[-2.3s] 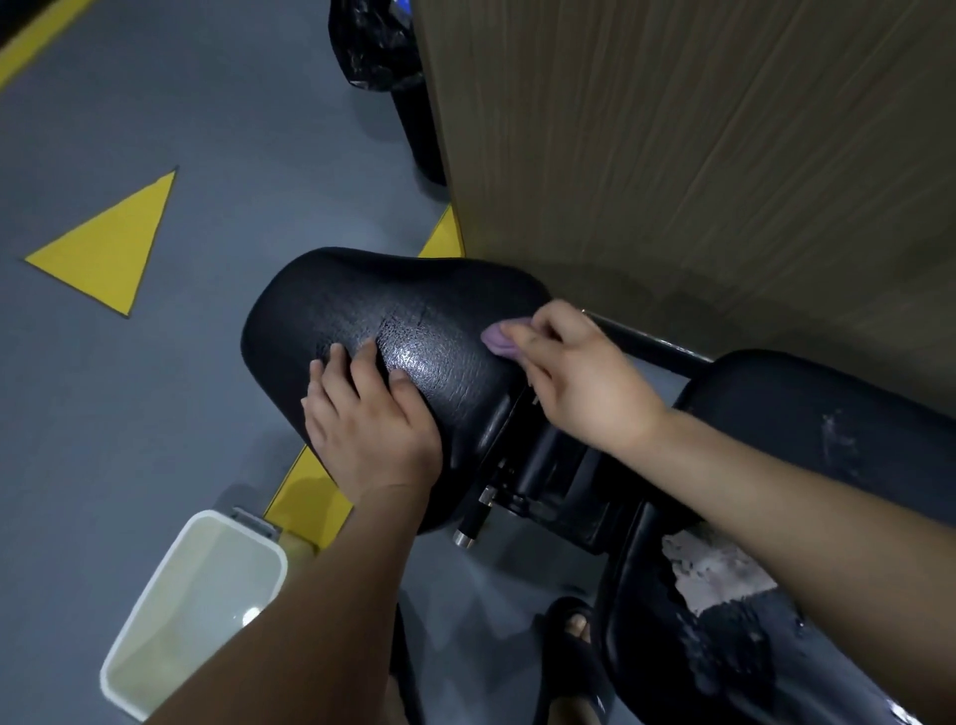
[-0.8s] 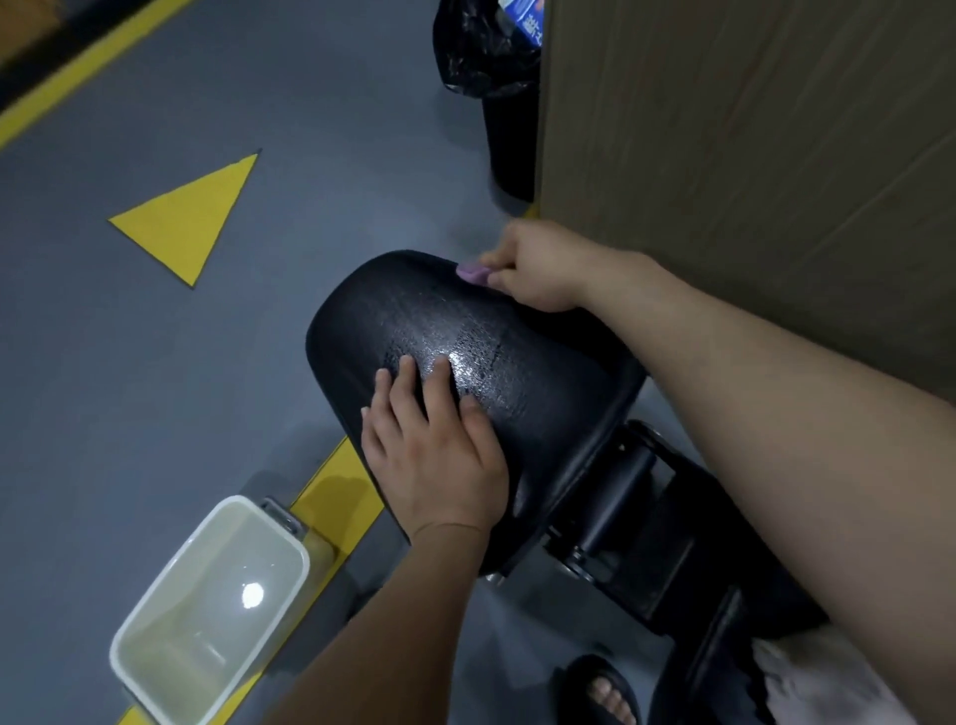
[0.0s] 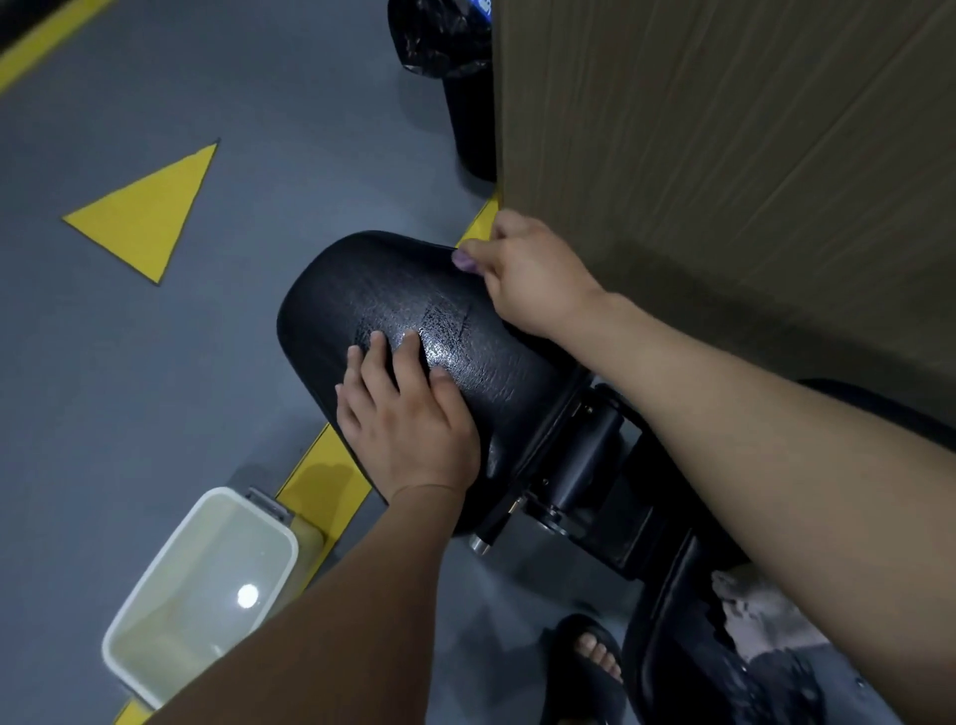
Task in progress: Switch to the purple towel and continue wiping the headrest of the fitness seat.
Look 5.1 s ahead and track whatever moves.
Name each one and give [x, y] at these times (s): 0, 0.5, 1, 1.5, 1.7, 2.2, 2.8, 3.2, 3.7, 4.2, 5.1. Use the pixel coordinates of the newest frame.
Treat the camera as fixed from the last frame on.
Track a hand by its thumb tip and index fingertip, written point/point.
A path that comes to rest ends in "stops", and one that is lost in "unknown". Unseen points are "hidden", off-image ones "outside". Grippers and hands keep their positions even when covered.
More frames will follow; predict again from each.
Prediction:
small purple towel: [465, 260] [459, 287] [500, 406] [516, 379] [575, 288] [563, 349] [617, 310] [591, 395] [577, 413] [575, 397] [535, 480]
right hand: [476, 263]/[463, 262] [474, 286]/[459, 288] [530, 405]/[496, 388] [543, 386]/[512, 359] [588, 300]/[579, 272] [584, 378]/[580, 337] [625, 332]/[604, 323] [600, 415]/[587, 394] [576, 444]/[572, 408] [571, 435]/[595, 393] [529, 512]/[541, 480]

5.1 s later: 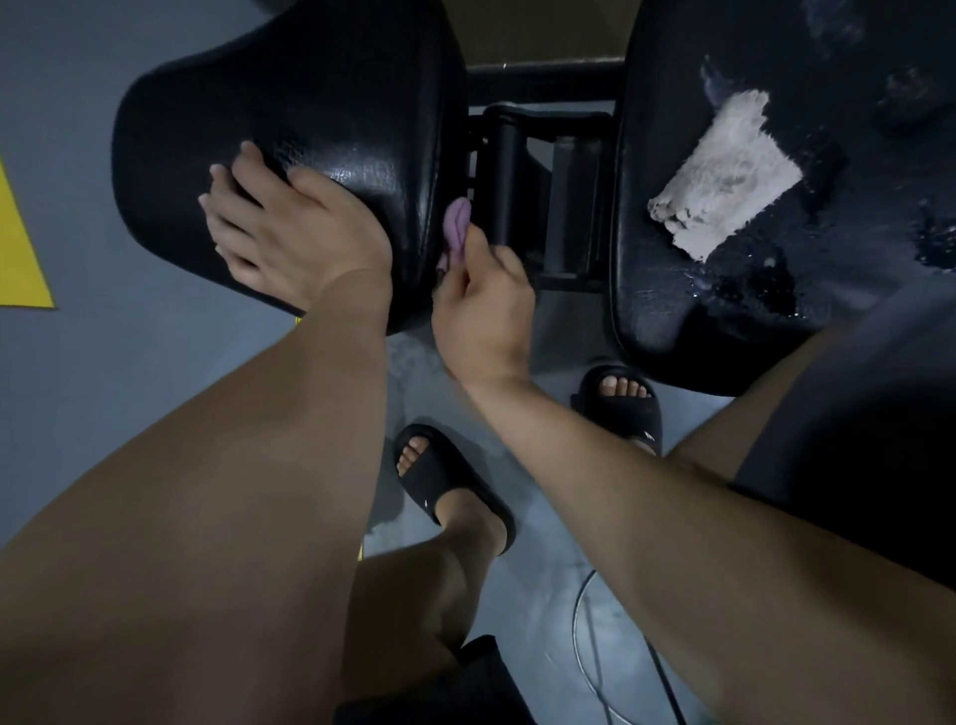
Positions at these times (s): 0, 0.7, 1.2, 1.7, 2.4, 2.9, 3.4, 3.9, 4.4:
small purple towel: [456, 227] [440, 271] [444, 311] [429, 216] [368, 293] [337, 301] [256, 98] [229, 74] [270, 194]
left hand: [284, 180]/[246, 153] [285, 181]/[245, 152] [283, 179]/[247, 150] [276, 172]/[247, 158] [314, 297]/[220, 228] [315, 294]/[207, 227] [318, 296]/[193, 240] stops
right hand: [464, 259]/[464, 227] [433, 302]/[443, 298] [443, 338]/[434, 334] [441, 205]/[446, 207] [389, 282]/[390, 294] [334, 302]/[340, 283] [267, 102]/[275, 109] [243, 74]/[251, 86] [275, 186]/[274, 191]

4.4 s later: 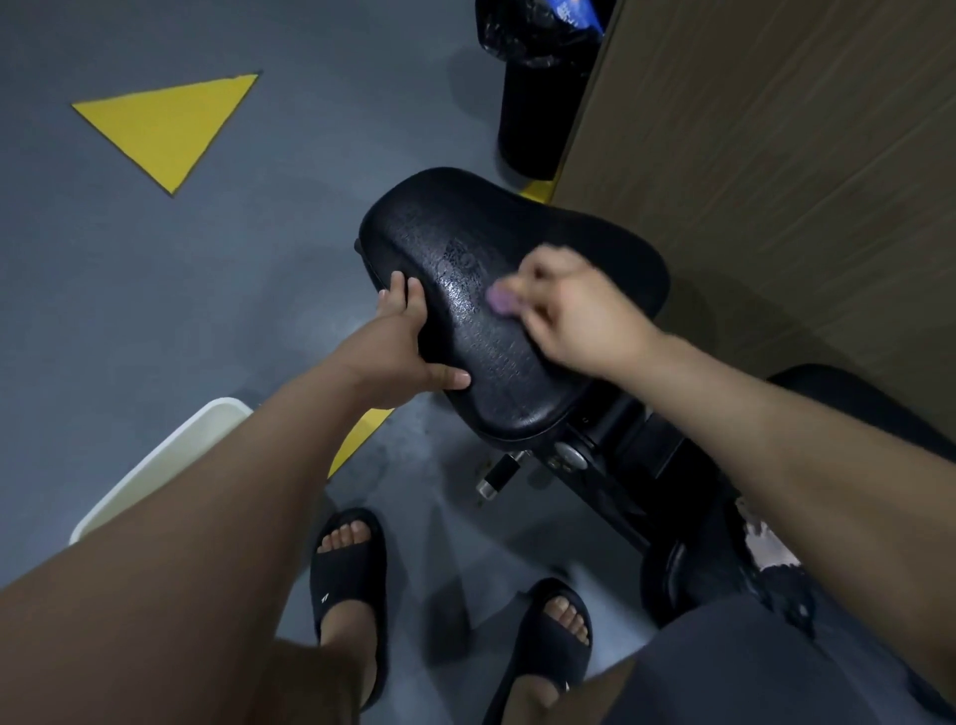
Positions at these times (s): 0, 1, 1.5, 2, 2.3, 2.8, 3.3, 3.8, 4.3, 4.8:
small purple towel: [502, 299] [454, 364] [431, 379] [467, 427] [545, 413] [510, 271] [443, 176] [479, 172] [520, 203] [451, 211]
left hand: [463, 378]/[411, 275] [447, 375]/[411, 278] [405, 351]/[411, 281] [447, 336]/[408, 280] [452, 345]/[408, 279] [457, 342]/[393, 256] [456, 344]/[395, 258] [454, 339]/[390, 254] stops
right hand: [514, 300]/[502, 298] [465, 362]/[450, 358] [444, 378]/[433, 381] [488, 432]/[462, 437] [563, 434]/[541, 435] [521, 268]/[511, 264] [452, 176]/[439, 174] [487, 179]/[478, 176] [513, 207]/[509, 202] [454, 223]/[448, 231]

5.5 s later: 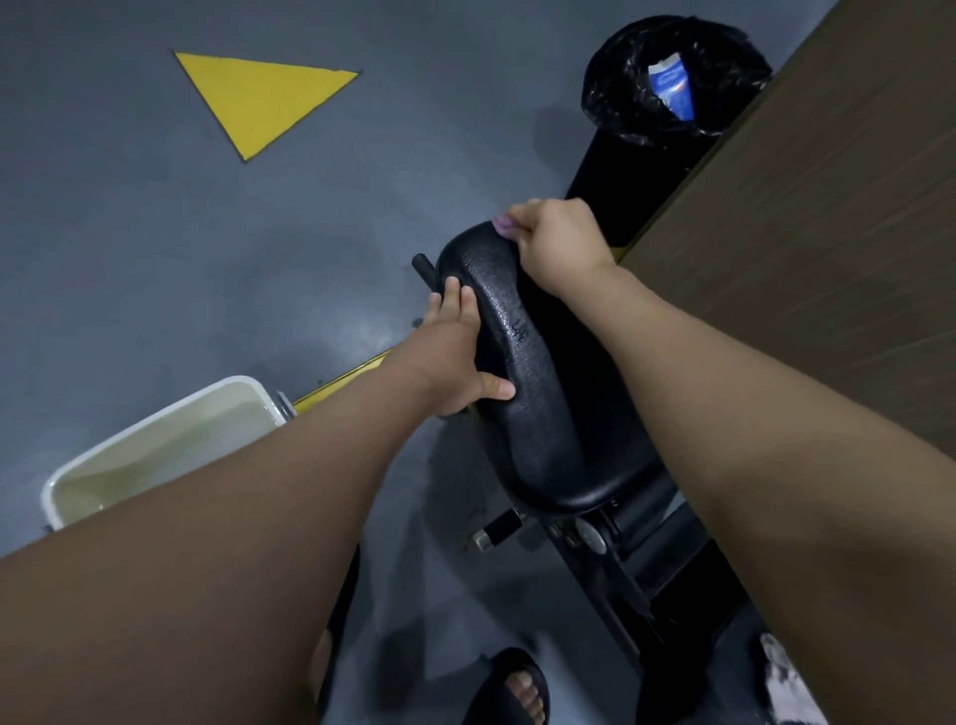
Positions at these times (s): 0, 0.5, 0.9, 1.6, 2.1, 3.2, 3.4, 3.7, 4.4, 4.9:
small purple towel: [505, 227] [518, 335] [513, 341] [526, 344] [506, 305] [466, 234] [467, 317] [478, 320] [545, 332] [507, 354]
left hand: [509, 386]/[461, 282] [484, 360]/[462, 292] [512, 320]/[502, 320] [520, 349]/[521, 345] [499, 315]/[518, 317] [447, 226]/[464, 237] [455, 332]/[469, 334] [463, 329]/[486, 333] [518, 338]/[536, 341] [496, 371]/[500, 361]
right hand: [503, 225]/[499, 228] [525, 334]/[506, 326] [537, 318]/[533, 333] [585, 368]/[595, 349] [585, 367]/[597, 346] [586, 368]/[600, 348] stops

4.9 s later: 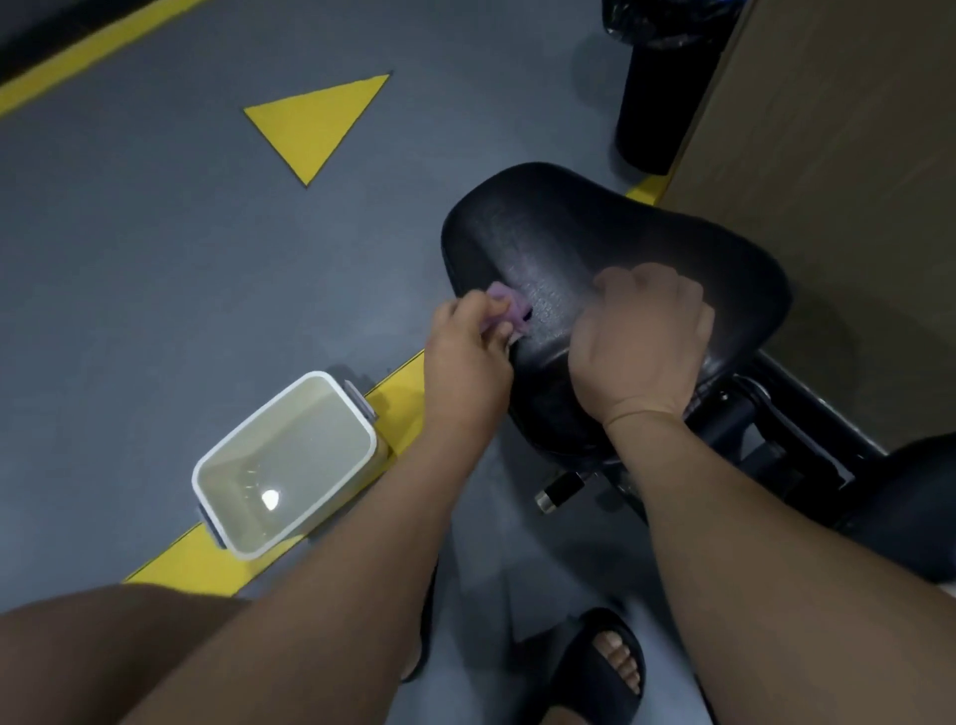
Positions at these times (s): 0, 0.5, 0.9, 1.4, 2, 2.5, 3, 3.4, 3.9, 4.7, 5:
small purple towel: [508, 308] [439, 259] [451, 257] [454, 270] [450, 230] [454, 210] [498, 166] [434, 241] [461, 289] [518, 416] [555, 453]
left hand: [499, 327]/[502, 317] [437, 276]/[443, 270] [441, 246]/[449, 251] [461, 270]/[455, 263] [453, 233]/[449, 226] [454, 216]/[455, 209] [490, 168]/[510, 173] [443, 250]/[462, 239] [468, 297]/[460, 289] [514, 431]/[501, 413] [570, 468]/[527, 449]

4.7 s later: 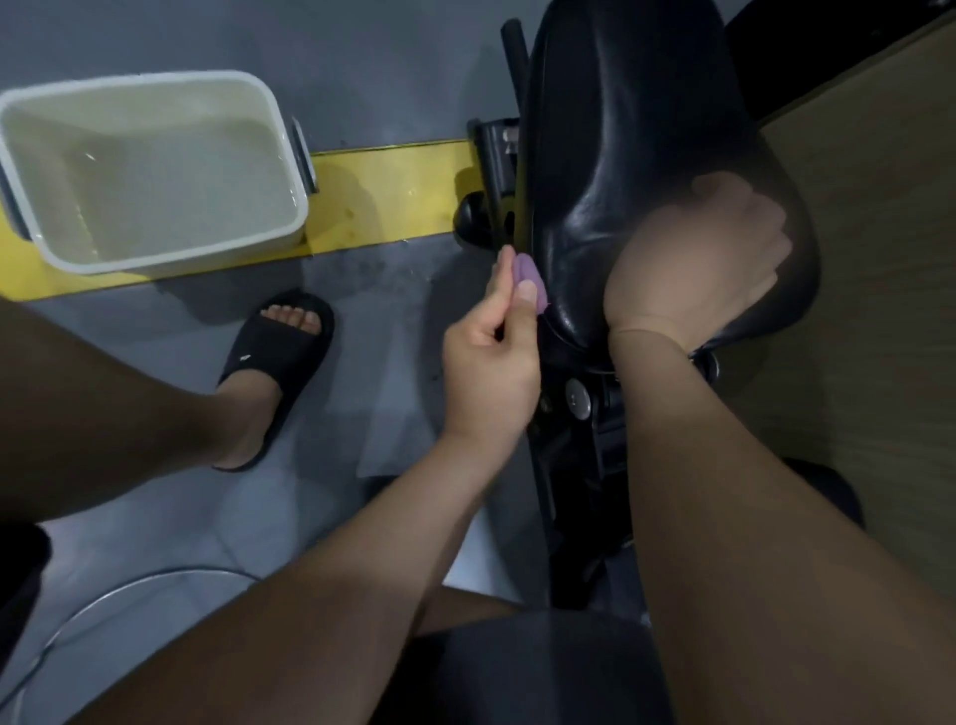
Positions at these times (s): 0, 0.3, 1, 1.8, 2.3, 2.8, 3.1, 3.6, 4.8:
small purple towel: [529, 281] [545, 338] [544, 107] outside outside outside outside outside [697, 5]
left hand: [522, 295]/[506, 268] [554, 359]/[514, 319] [546, 92]/[538, 66] outside outside outside outside outside outside/[669, 20]

